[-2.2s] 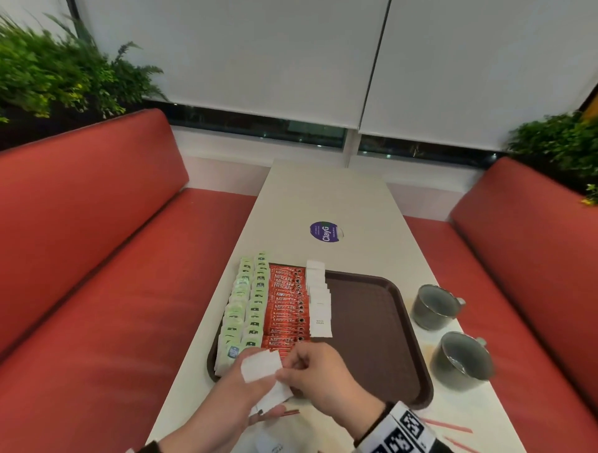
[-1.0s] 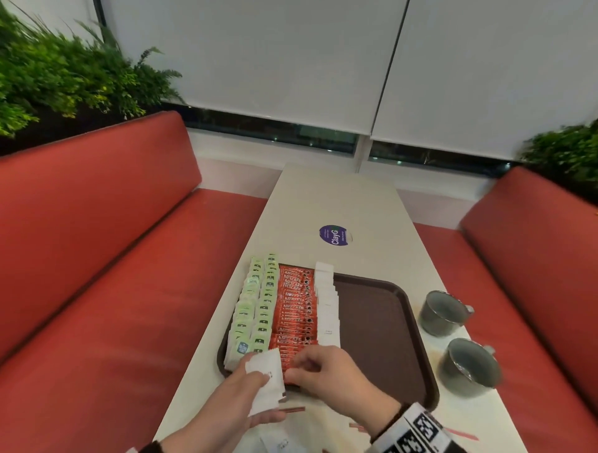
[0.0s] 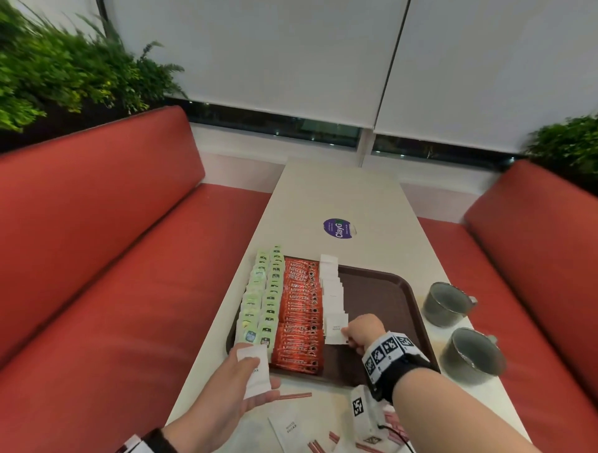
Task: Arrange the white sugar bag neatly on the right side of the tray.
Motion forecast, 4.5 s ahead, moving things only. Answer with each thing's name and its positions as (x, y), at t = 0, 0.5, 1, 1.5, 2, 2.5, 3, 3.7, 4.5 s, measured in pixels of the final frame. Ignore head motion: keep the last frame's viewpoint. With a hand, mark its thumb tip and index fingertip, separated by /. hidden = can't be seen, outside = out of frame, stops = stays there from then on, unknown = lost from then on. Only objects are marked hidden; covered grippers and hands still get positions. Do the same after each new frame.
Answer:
white sugar packet: (255, 370) (263, 368) (303, 350) (339, 332) (334, 340) stops
white sugar packet: (289, 428) (289, 428) (289, 428) (289, 428) (289, 428) (290, 419) (291, 409) (219, 426) hidden
white sugar packet: hidden hidden hidden hidden outside outside outside outside (224, 429)
left hand: (255, 362)/(261, 343) (266, 357)/(271, 341) (295, 342)/(304, 336) (227, 381)/(231, 379) (225, 393)/(230, 392) (273, 431)/(275, 428) (282, 411)/(259, 380) (225, 402)/(242, 402) (222, 380)/(254, 412)
right hand: (344, 330)/(345, 329) (317, 321)/(317, 325) (310, 346)/(316, 350) (346, 330)/(349, 330) (332, 328)/(335, 325) (287, 430)/(303, 414) (301, 400)/(308, 404) outside outside

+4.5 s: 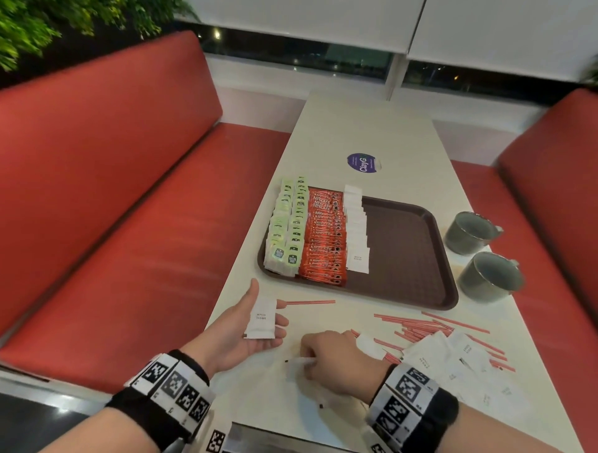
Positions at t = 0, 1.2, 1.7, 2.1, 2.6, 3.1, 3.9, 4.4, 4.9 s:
white sugar packet: (262, 318) (290, 324) (315, 331) (324, 331) (300, 329) (275, 328) hidden hidden hidden
white sugar packet: (301, 362) (330, 367) (330, 373) (333, 353) (329, 317) (284, 301) (309, 284) (323, 274) (328, 268)
white sugar packet: hidden hidden hidden hidden (349, 356) (339, 355) (343, 283) (367, 255) (359, 257)
left hand: (259, 279)/(287, 307) (304, 333)/(311, 325) (324, 356)/(323, 339) (329, 356)/(335, 341) (346, 343)/(343, 334) (291, 293)/(303, 305) (353, 300)/(356, 293) (323, 269)/(337, 277) (331, 265)/(335, 261)
right hand: (311, 363)/(305, 361) (340, 354)/(333, 342) (335, 383)/(343, 348) (346, 336)/(340, 336) (334, 304)/(322, 306) (345, 359)/(339, 325) (345, 288)/(352, 273) (371, 250)/(370, 251) (365, 244)/(370, 241)

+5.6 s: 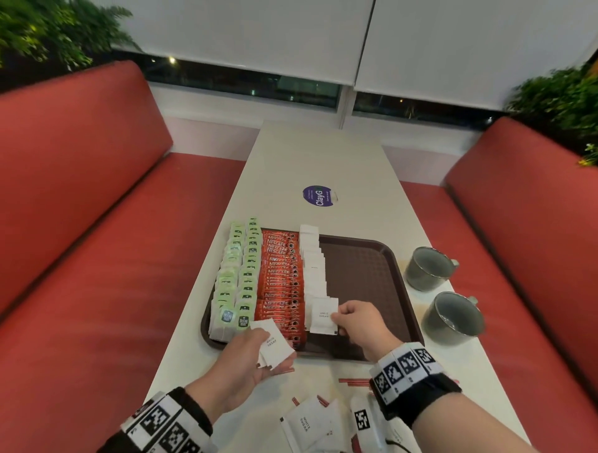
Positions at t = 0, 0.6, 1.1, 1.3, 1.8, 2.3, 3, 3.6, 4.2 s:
white sugar packet: hidden (260, 335) (270, 345) (268, 349) (273, 349) (301, 345) (319, 330) stops
white sugar packet: (273, 343) (281, 349) (325, 315) (321, 321) (318, 325) hidden hidden hidden hidden
white sugar packet: hidden hidden hidden hidden hidden hidden hidden (402, 437) (421, 431)
left hand: (269, 334)/(279, 330) (276, 340)/(279, 329) (266, 330)/(277, 327) (267, 335)/(276, 329) (276, 336)/(280, 320) (299, 340)/(306, 329) (221, 373)/(226, 379) (256, 371)/(261, 373) (421, 442)/(412, 412)
right hand: (333, 314)/(334, 320) (319, 308)/(322, 314) (333, 318)/(335, 322) (330, 323)/(332, 326) (325, 312)/(328, 316) (308, 334)/(314, 330) (338, 316)/(337, 314) (431, 377)/(417, 372) outside/(454, 439)

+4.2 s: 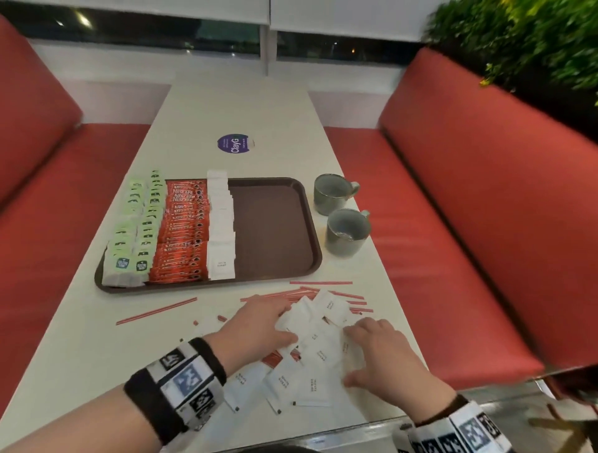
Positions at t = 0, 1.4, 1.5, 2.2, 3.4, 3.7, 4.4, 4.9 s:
white sugar packet: (299, 320) (203, 308) (203, 316) (174, 318) hidden hidden hidden (202, 161)
left hand: (300, 329)/(298, 310) (219, 300)/(231, 296) (223, 312)/(236, 306) (200, 314)/(216, 304) unknown
right hand: (338, 376)/(339, 325) (247, 324)/(254, 284) (199, 354)/(216, 263) (179, 347)/(203, 278) unknown

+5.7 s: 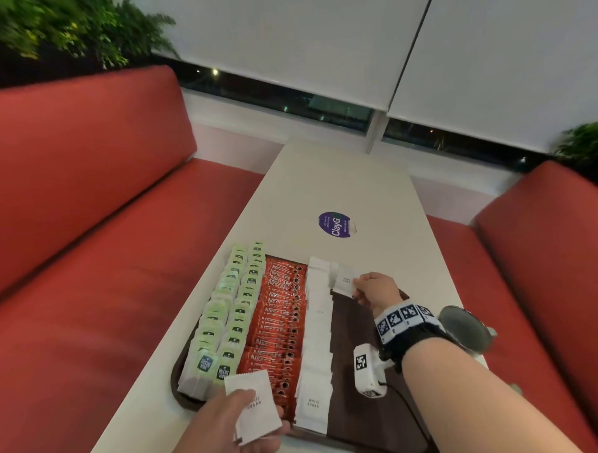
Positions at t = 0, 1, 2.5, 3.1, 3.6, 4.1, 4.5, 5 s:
white sugar packet: (254, 404) (260, 389) (340, 285) (340, 285) (342, 295) (342, 295) hidden hidden
white sugar packet: hidden hidden (234, 390) (246, 395) (275, 389) (332, 322) (344, 292) (341, 294)
left hand: (257, 395)/(260, 382) (266, 381)/(270, 364) (236, 373)/(255, 374) (248, 376)/(265, 380) (276, 367)/(291, 370) (282, 374)/(285, 381) (247, 408)/(249, 412) (214, 426)/(223, 430)
right hand: (357, 283)/(357, 284) (306, 324)/(304, 332) (347, 285)/(346, 289) (338, 303)/(334, 307) (296, 370)/(293, 379) (346, 317)/(350, 323) (356, 290)/(356, 291) (359, 288)/(356, 286)

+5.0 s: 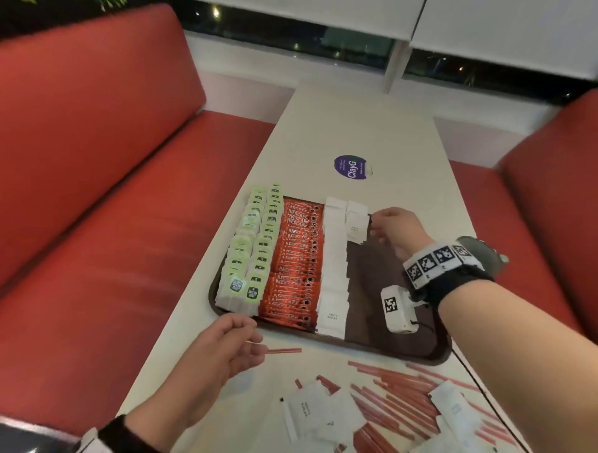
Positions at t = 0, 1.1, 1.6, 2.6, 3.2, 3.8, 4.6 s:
white sugar packet: (357, 227) (364, 250) stops
small stack of white sugar packets: (313, 411) (312, 401) (317, 406) (273, 383) (274, 383) (302, 393) (298, 400)
white sugar packet: hidden hidden hidden (332, 429) (339, 413) (312, 417) (300, 400)
left hand: (250, 328)/(257, 331) (305, 409)/(316, 358) (306, 406)/(324, 362) (289, 381)/(298, 374) (298, 379)/(300, 374) (319, 412)/(331, 399) (326, 427)/(326, 403)
right hand: (375, 221)/(373, 220) (327, 429)/(350, 387) (341, 418)/(336, 408) (334, 398)/(348, 376) (348, 397)/(351, 397) (333, 407)/(333, 389) (355, 450)/outside

